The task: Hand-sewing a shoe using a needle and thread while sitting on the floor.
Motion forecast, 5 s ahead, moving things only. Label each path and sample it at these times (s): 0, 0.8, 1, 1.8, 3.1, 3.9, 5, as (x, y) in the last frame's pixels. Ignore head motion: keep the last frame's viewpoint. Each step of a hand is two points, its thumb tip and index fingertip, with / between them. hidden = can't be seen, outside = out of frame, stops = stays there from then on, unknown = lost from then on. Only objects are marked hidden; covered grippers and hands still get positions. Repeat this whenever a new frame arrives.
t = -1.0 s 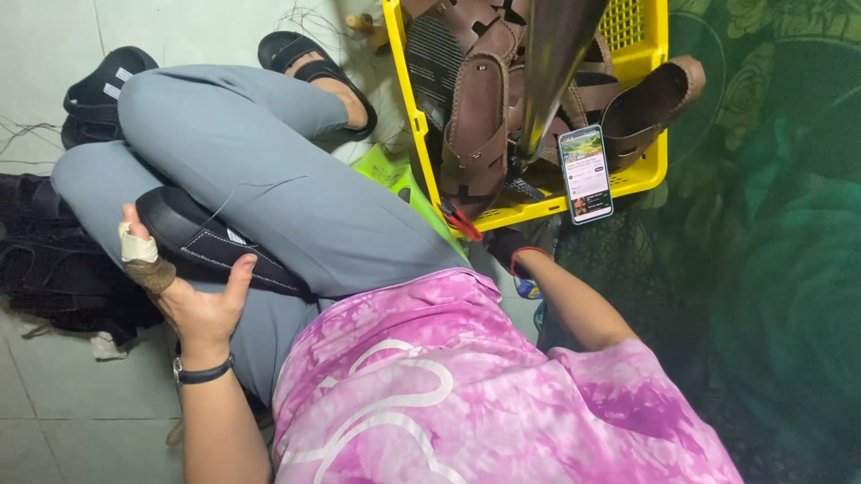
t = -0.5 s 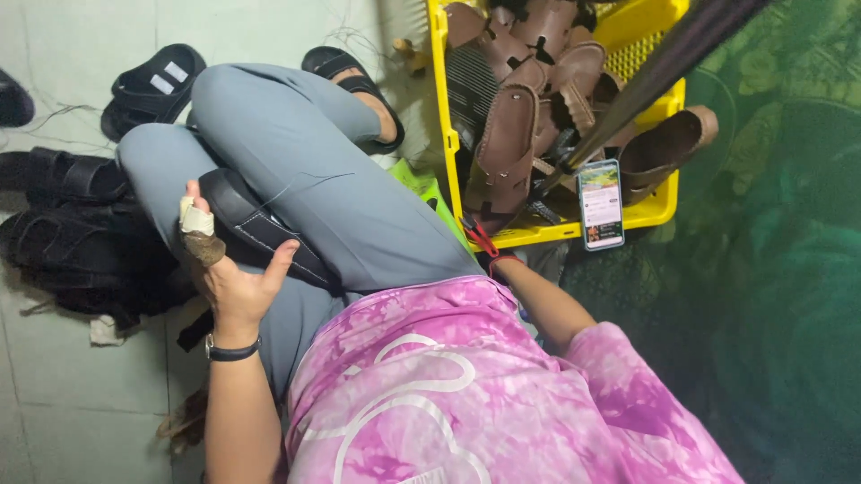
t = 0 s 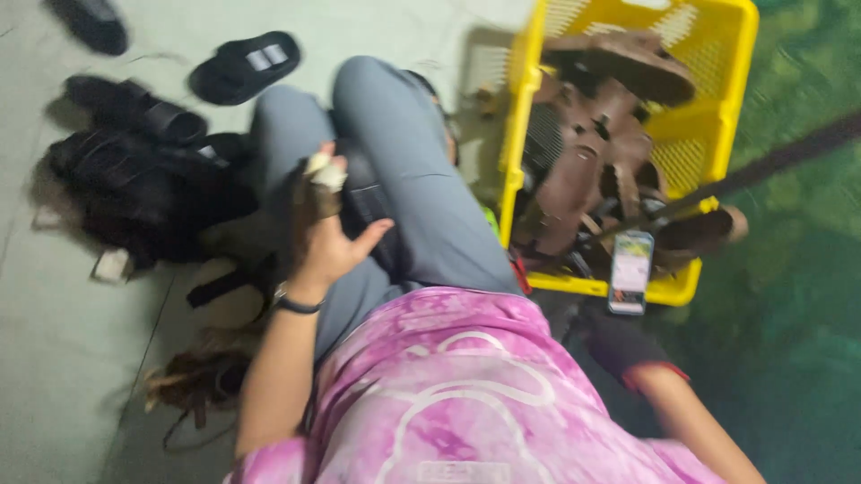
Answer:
black sandal with white stitching: (366, 208) (340, 200) (345, 195) (348, 201) (364, 212) stops
sewing awl needle: hidden (368, 202) (369, 198) (365, 202) (384, 216) (424, 292) (467, 220)
left hand: (392, 220)/(341, 156) (371, 236)/(328, 160) (371, 235)/(333, 155) (378, 241)/(332, 162) (346, 236)/(344, 230) (178, 206)/(161, 207) (367, 244)/(332, 258)
right hand: (580, 334)/(580, 315) (407, 218)/(386, 201) (418, 212)/(395, 197) (393, 214)/(379, 200) (388, 239)/(396, 240) (430, 306)/(415, 297) (459, 231)/(457, 234)

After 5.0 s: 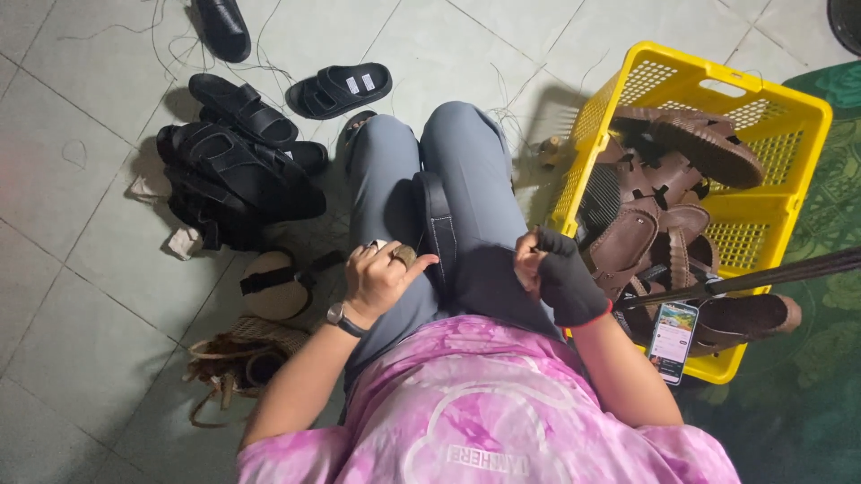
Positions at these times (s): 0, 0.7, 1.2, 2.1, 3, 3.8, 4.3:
black sandal with white stitching: (435, 229) (435, 229) (435, 229) (435, 229) (435, 229) (432, 178) (410, 165)
red thread snips: hidden (564, 314) (577, 318) (459, 221) (422, 235) (418, 170) (414, 301)
thin sewing thread: (457, 225) (457, 225) (452, 223) (442, 220) (425, 215) hidden hidden
left hand: (436, 257)/(402, 263) (399, 235)/(373, 209) (461, 222)/(444, 220) (434, 257)/(421, 255) (397, 251)/(378, 270) (311, 273)/(309, 256) (334, 238)/(390, 240)
right hand: (522, 261)/(519, 263) (559, 325)/(572, 314) (575, 327)/(580, 310) (461, 230)/(451, 200) (448, 235)/(426, 216) (414, 187)/(432, 155) (409, 295)/(416, 281)

